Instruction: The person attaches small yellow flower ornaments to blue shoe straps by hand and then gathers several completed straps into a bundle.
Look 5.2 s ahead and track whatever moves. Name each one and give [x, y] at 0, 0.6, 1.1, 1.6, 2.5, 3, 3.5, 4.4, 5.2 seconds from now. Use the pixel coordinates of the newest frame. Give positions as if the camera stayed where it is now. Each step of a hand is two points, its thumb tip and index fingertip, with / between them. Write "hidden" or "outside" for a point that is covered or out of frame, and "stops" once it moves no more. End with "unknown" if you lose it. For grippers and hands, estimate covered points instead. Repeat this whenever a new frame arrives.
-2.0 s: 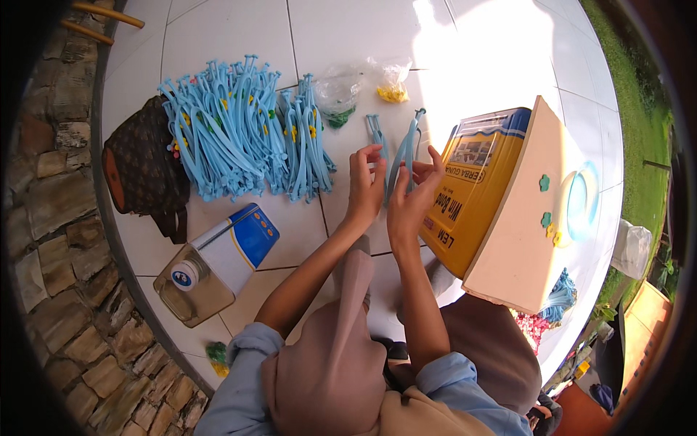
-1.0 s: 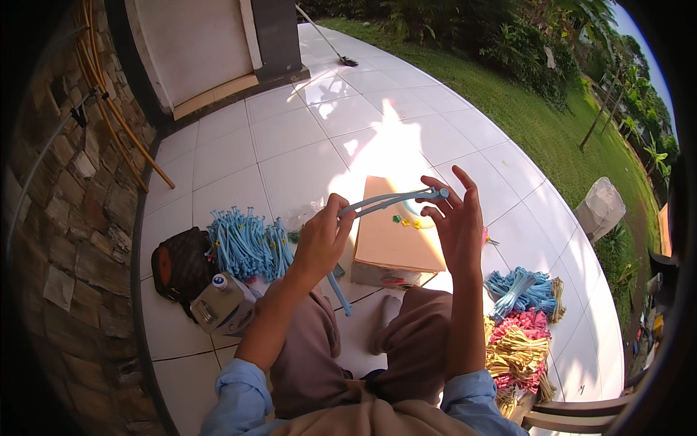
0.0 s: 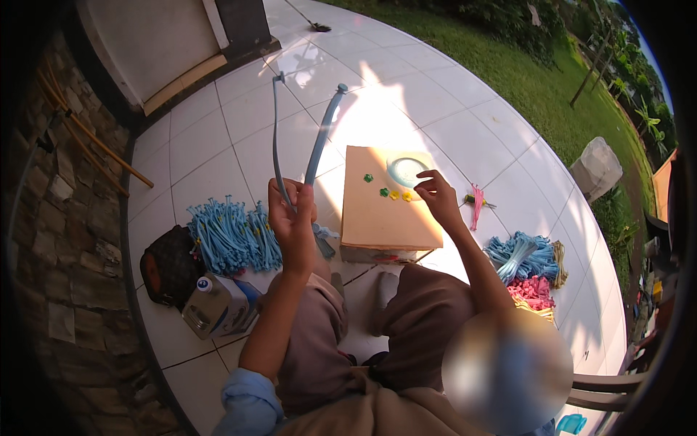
pair of blue sandal straps: [298, 202] [342, 209] [350, 201] [346, 203] [343, 209] [354, 204] [349, 209] [356, 214] [361, 214]
yellow flower ornament: [407, 196] [408, 200] [408, 214] [404, 206] [381, 218] [393, 205] [393, 198] [387, 194] [383, 200]
left hand: [312, 185]/[297, 202] [355, 204]/[340, 215] [368, 202]/[354, 210] [366, 202]/[352, 209] [377, 214]/[348, 214] [362, 203]/[362, 194] [368, 200]/[348, 205] [373, 205]/[350, 220] [380, 207]/[355, 220]
right hand: [419, 189]/[421, 177] [411, 205]/[413, 189] [412, 213]/[414, 194] [407, 209]/[414, 185] [390, 242]/[378, 219] [397, 209]/[426, 176] [398, 201]/[418, 177] [393, 197]/[416, 179] [390, 188]/[430, 158]

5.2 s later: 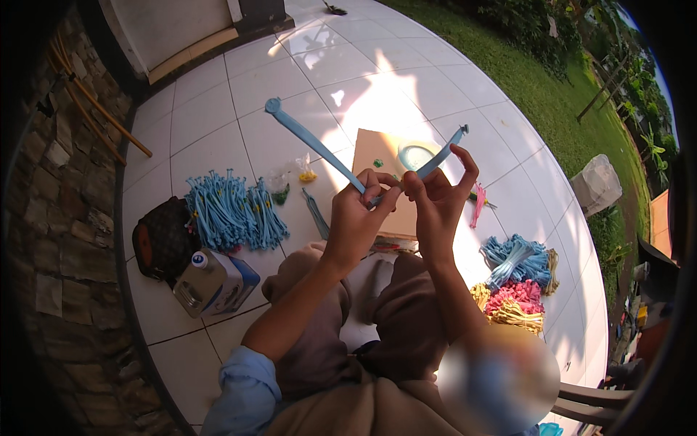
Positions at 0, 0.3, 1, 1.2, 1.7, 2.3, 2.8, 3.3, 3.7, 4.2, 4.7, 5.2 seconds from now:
pair of blue sandal straps: [376, 196] [350, 174] [336, 207] [347, 197] [341, 181] [318, 171] [334, 163] [333, 161] [340, 174] [348, 173] [355, 175] [371, 166]
yellow flower ornament: [401, 184] [379, 148] hidden hidden hidden hidden hidden hidden hidden hidden hidden hidden
green flower ornament: [394, 180] [394, 180] [394, 180] [394, 180] [394, 180] [394, 180] [394, 181] [393, 179] [382, 168] [381, 174] [385, 170] [385, 154]
left hand: [396, 191]/[370, 203] [366, 158]/[343, 155] [323, 179]/[307, 153] [337, 196]/[345, 167] [346, 179]/[341, 175] [306, 144]/[323, 164] [338, 155]/[339, 177] [337, 154]/[337, 174] [368, 163]/[364, 166] [374, 173]/[370, 178] [373, 161]/[377, 175] [373, 161]/[376, 180]
right hand: [409, 173]/[450, 148] [402, 169]/[398, 153] [350, 180]/[341, 162] [358, 172]/[350, 157] [413, 161]/[419, 143] [388, 203]/[387, 179] [395, 185]/[390, 171] [396, 179]/[393, 161] [385, 179]/[396, 157] [390, 188]/[393, 172] [393, 177]/[405, 162] [393, 158]/[416, 142]

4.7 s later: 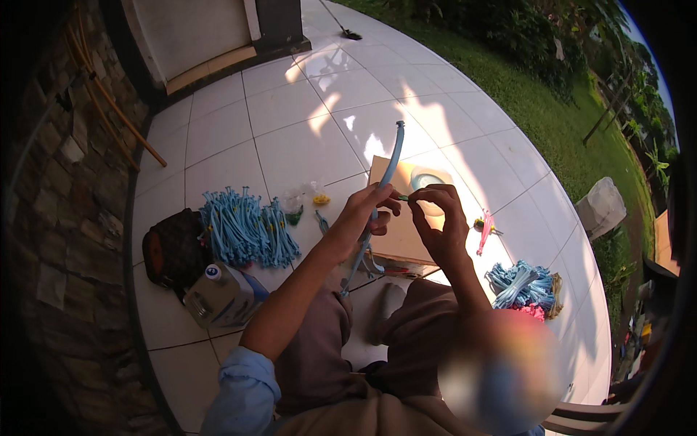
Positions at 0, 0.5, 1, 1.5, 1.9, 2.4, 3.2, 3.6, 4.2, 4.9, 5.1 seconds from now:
pair of blue sandal straps: [375, 202] [390, 194] [395, 194] [395, 191] [401, 190] [362, 197] [275, 194] [255, 187] hidden hidden hidden
pair of blue sandal straps: [325, 226] [325, 226] [325, 226] [325, 226] [325, 226] [325, 226] [325, 226] [325, 226] [325, 226] [305, 181] [309, 148]
green flower ornament: [402, 197] [401, 183] [401, 186] [400, 187] [406, 186] [373, 192] [292, 203] [264, 207] hidden hidden hidden
left hand: [392, 189]/[394, 202] [392, 189]/[393, 207] [395, 194]/[396, 207] [393, 194]/[400, 203] [400, 193]/[402, 207] [365, 196]/[358, 210] [272, 199]/[264, 180] [258, 171]/[246, 157] [288, 227]/[282, 220] [320, 194]/[318, 186] [334, 155]/[336, 146]
right hand: [410, 205]/[422, 191] [410, 187]/[431, 172] [408, 187]/[435, 177] [411, 180]/[437, 161] [409, 176]/[439, 157] [385, 198]/[374, 164] [350, 217]/[347, 190] [259, 236]/[265, 192] [313, 242]/[317, 225] [317, 212]/[324, 198] [333, 173]/[354, 152]

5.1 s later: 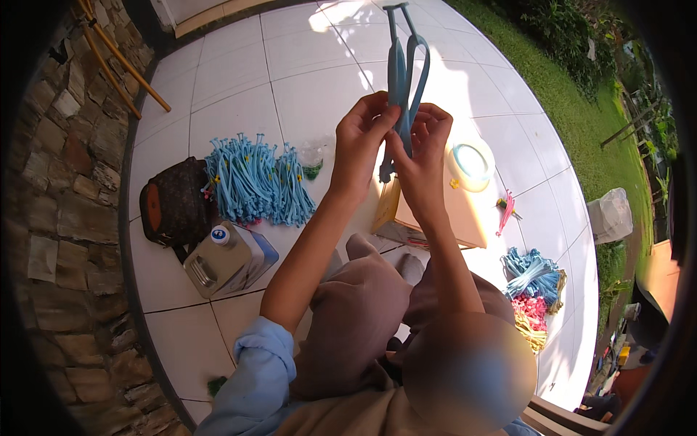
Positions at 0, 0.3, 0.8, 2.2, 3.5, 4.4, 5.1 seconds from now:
pair of blue sandal straps: [402, 93] [490, 126] [473, 165] [446, 171] [427, 163] [420, 164] [447, 168]
yellow flower ornament: [454, 183] [454, 183] [454, 183] [454, 183] [454, 183] [475, 177] [494, 186]
left hand: [395, 108]/[395, 98] [496, 128]/[496, 121] [487, 151]/[493, 170] [450, 180]/[441, 175] [446, 158]/[435, 154] [440, 160]/[426, 160] [481, 178]/[454, 174]
right hand: [390, 130]/[416, 109] [502, 158]/[502, 151] [530, 183]/[531, 187] [488, 186]/[511, 158] [490, 170]/[499, 146] [471, 185]/[490, 156] [480, 197]/[520, 168]

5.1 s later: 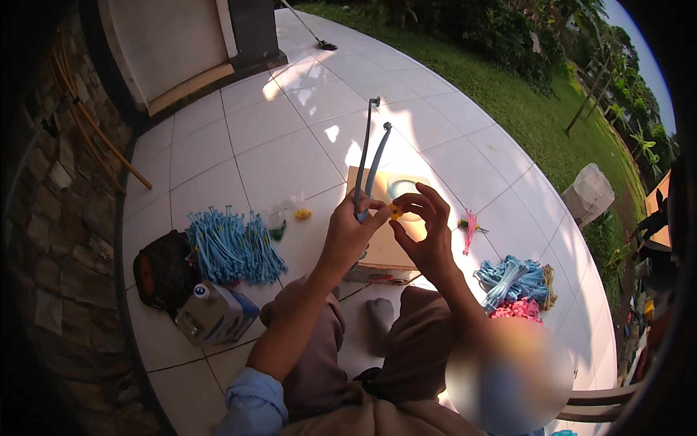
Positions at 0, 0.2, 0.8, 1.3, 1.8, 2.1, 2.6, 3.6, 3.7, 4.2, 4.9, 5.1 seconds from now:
pair of blue sandal straps: [362, 207] [361, 208] [364, 203] [370, 217] [371, 216] [371, 215] [358, 208] [374, 211] [374, 211] [376, 209] [381, 203] [351, 191]
yellow flower ornament: [395, 211] [393, 214] [418, 204] [409, 196] [398, 194] [400, 196] [440, 186] [405, 195] [405, 194] [394, 190] [395, 190] [371, 171]
left hand: [388, 208]/[363, 211] [385, 208]/[355, 211] [377, 199]/[373, 193] [388, 203]/[379, 206] [388, 203]/[366, 214] [388, 203]/[366, 215] [375, 204]/[349, 214] [391, 204]/[368, 219] [392, 205]/[369, 218] [384, 213]/[368, 219] [389, 202]/[377, 206] [357, 172]/[350, 173]
right hand: [393, 224]/[415, 189] [399, 225]/[415, 198] [417, 211]/[432, 195] [412, 203]/[437, 176] [409, 201]/[427, 185] [410, 202]/[432, 186] [439, 197]/[460, 185] [409, 197]/[431, 194] [407, 197]/[429, 194] [407, 188]/[399, 186] [402, 179]/[417, 171] [390, 195]/[393, 180]

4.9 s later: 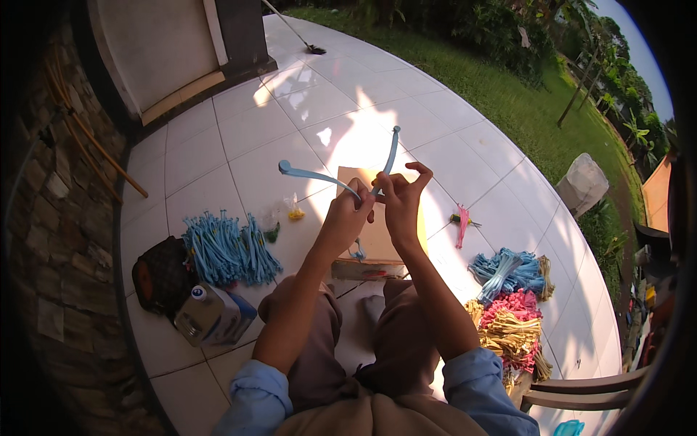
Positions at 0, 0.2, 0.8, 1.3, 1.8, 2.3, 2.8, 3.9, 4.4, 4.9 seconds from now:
pair of blue sandal straps: [367, 197] [338, 187] [358, 176] [354, 209] [347, 223] [350, 203] [343, 196] [310, 200] [317, 203] [345, 196]
yellow flower ornament: [377, 182] [354, 165] hidden hidden hidden hidden hidden hidden hidden hidden
left hand: [374, 196]/[363, 200] [343, 169]/[337, 170] [326, 170]/[298, 178] [338, 205]/[339, 166] [352, 190]/[358, 178] [356, 208]/[347, 190] [347, 177]/[342, 188] [314, 186]/[318, 204] [326, 188]/[330, 205] [354, 176]/[366, 189]
right hand: [387, 173]/[402, 165] [375, 188]/[379, 175] [377, 197]/[390, 176] [354, 202]/[364, 174] [373, 201]/[394, 163] [396, 191]/[406, 161] [397, 193]/[416, 161] [363, 199]/[356, 189] [361, 189]/[357, 166] [363, 199]/[376, 157]

